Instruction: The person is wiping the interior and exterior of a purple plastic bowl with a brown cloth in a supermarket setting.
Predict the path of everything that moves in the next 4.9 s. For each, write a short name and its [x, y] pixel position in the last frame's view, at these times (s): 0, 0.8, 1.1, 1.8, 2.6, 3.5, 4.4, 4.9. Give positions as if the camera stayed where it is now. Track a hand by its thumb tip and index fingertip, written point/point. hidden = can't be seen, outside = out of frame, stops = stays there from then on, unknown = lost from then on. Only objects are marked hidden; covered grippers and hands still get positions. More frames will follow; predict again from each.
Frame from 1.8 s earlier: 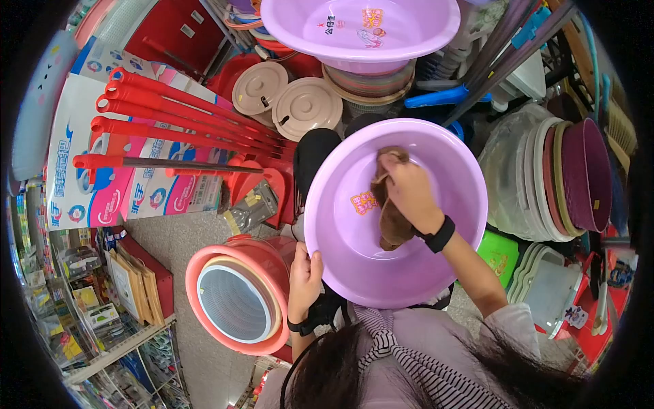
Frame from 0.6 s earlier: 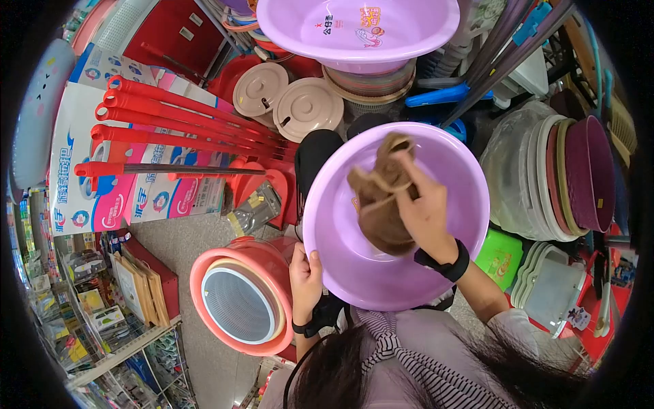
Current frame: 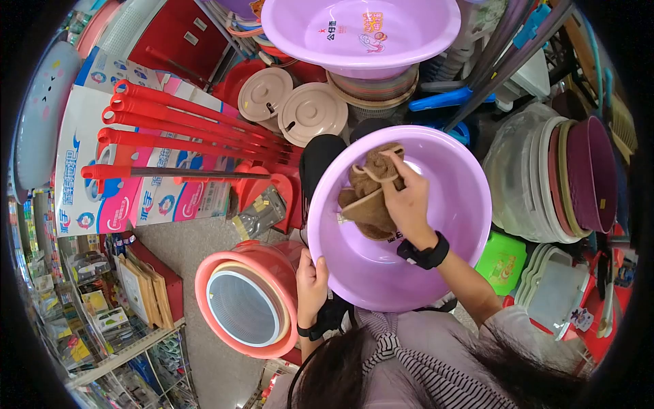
brown cloth: [370, 192] [360, 213] [375, 257] [397, 213] [389, 231] [357, 226] [358, 222] [359, 215]
left hand: [322, 256]/[323, 257] [325, 254]/[326, 251] [317, 254]/[319, 248] [315, 246]/[314, 245] [303, 243]/[309, 244] [317, 238]/[310, 216] [315, 246]/[302, 218] [316, 249]/[300, 222]
right hand: [379, 178]/[378, 153] [366, 195]/[356, 178] [362, 252]/[344, 246] [405, 187]/[402, 181] [396, 225]/[386, 219] [353, 237]/[332, 219] [353, 219]/[339, 206] [359, 196]/[353, 176]

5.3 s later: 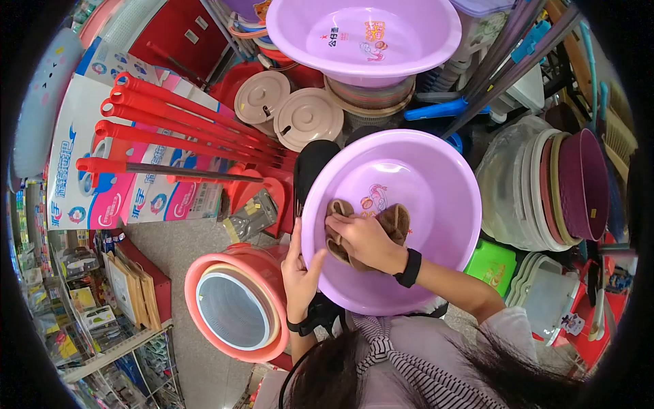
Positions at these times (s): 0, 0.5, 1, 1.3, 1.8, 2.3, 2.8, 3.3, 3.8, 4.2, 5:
brown cloth: [360, 233] [386, 213] [397, 259] [376, 200] [338, 208] [325, 204] [334, 222] [362, 271] [380, 212] [366, 213] [393, 209]
left hand: [319, 250]/[296, 220] [317, 258]/[292, 230] [315, 258]/[289, 231] [314, 260]/[288, 234] [315, 259]/[289, 232] [322, 258]/[298, 229] [313, 254]/[291, 225] [312, 230]/[302, 206] [320, 260]/[302, 236] [326, 267]/[303, 237] [320, 263]/[299, 236]
right hand: [341, 239]/[332, 227] [397, 190]/[392, 184] [396, 242]/[392, 238] [396, 192]/[388, 162] [336, 222]/[321, 208] [341, 221]/[316, 202] [342, 240]/[318, 223] [375, 274]/[347, 273] [388, 187]/[379, 167] [347, 199]/[361, 163] [387, 190]/[383, 172]

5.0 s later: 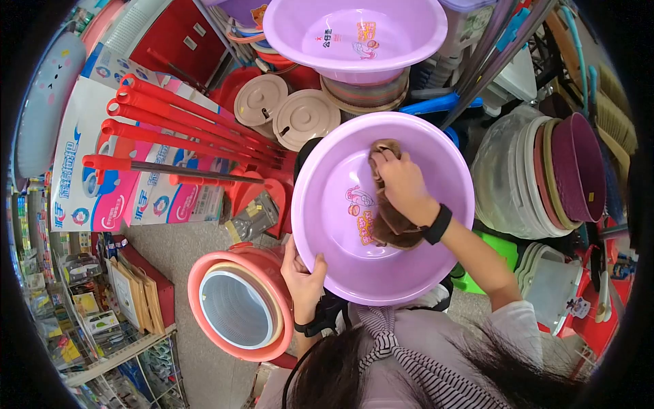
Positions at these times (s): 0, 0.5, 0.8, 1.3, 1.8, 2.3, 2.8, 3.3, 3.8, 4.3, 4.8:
purple plastic basin: [383, 209] [389, 209] [384, 210] [387, 209] [388, 208] [389, 208] [386, 212] [390, 221] stops
brown cloth: [390, 199] [389, 267] [355, 193] [346, 192] [355, 189] [350, 226] [414, 217] [370, 261] [339, 195] [370, 198] [429, 190]
left hand: [320, 254]/[299, 228] [323, 248]/[304, 225] [318, 251]/[299, 229] [326, 258]/[306, 233] [327, 255]/[309, 229] [326, 253]/[307, 227] [323, 258]/[307, 234] [324, 257]/[312, 236] [325, 257]/[311, 231] [328, 261]/[311, 233] [324, 260]/[306, 233]
right hand: [384, 181]/[379, 164] [384, 260]/[378, 252] [358, 188]/[358, 158] [353, 187]/[347, 165] [361, 185]/[351, 164] [350, 234]/[332, 226] [410, 194]/[405, 191] [352, 255]/[342, 249] [351, 201]/[347, 168] [386, 188]/[375, 165] [433, 185]/[422, 160]

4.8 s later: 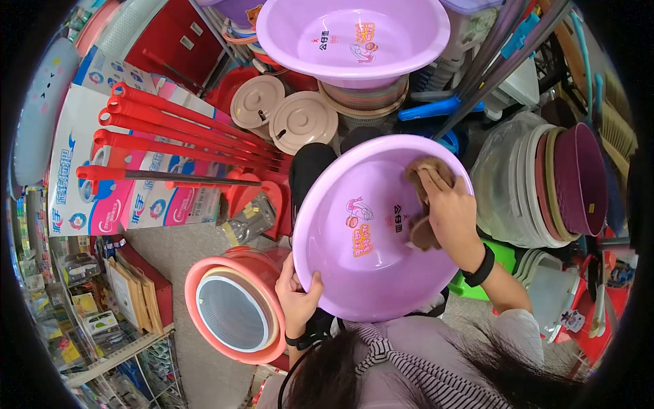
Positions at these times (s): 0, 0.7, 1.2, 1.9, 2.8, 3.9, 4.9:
brown cloth: [426, 201] [360, 269] [356, 261] [354, 233] [414, 246] [380, 227] [378, 234]
right hand: [431, 196]/[420, 170] [352, 273]/[340, 265] [359, 272]/[348, 272] [348, 234]/[340, 206] [414, 230]/[413, 224] [378, 216]/[367, 206] [380, 227]/[370, 218]

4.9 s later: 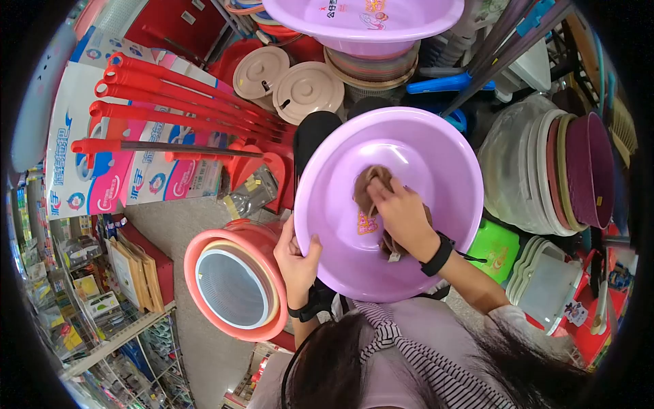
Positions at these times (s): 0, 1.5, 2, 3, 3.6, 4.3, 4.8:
brown cloth: [383, 207] [397, 192] [376, 223] [389, 188] [395, 261] [364, 213] [412, 240]
right hand: [385, 200]/[376, 189] [403, 184]/[385, 172] [377, 232]/[361, 230] [393, 171]/[380, 149] [400, 252]/[401, 245] [364, 198]/[348, 178] [398, 255]/[397, 255]

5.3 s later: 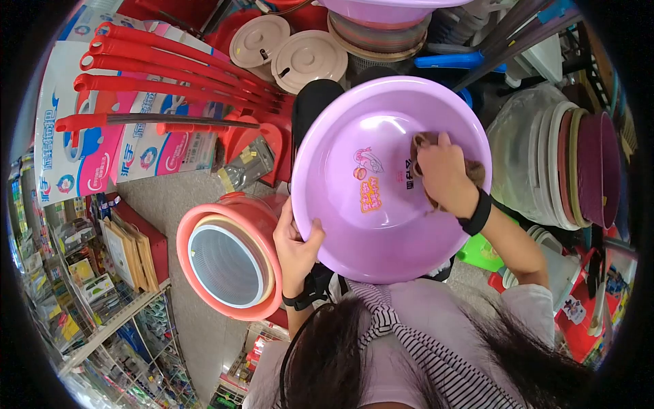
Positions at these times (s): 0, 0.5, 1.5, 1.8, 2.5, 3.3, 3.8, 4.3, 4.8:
brown cloth: [437, 170] [407, 201] [404, 203] [390, 167] [417, 182] [433, 197] [370, 173] [365, 187] [397, 166]
left hand: [320, 221]/[303, 189] [314, 206]/[292, 170] [319, 207]/[309, 177] [315, 207]/[303, 179] [315, 211]/[301, 182] [318, 213]/[304, 184] [313, 207]/[299, 179] [321, 214]/[305, 179] [323, 214]/[307, 182]
right hand: [430, 173]/[429, 168] [383, 230]/[379, 229] [386, 219]/[380, 219] [383, 164]/[369, 152] [420, 189]/[415, 181] [409, 217]/[408, 213] [366, 175]/[346, 160] [359, 195]/[339, 178] [394, 146]/[382, 124]

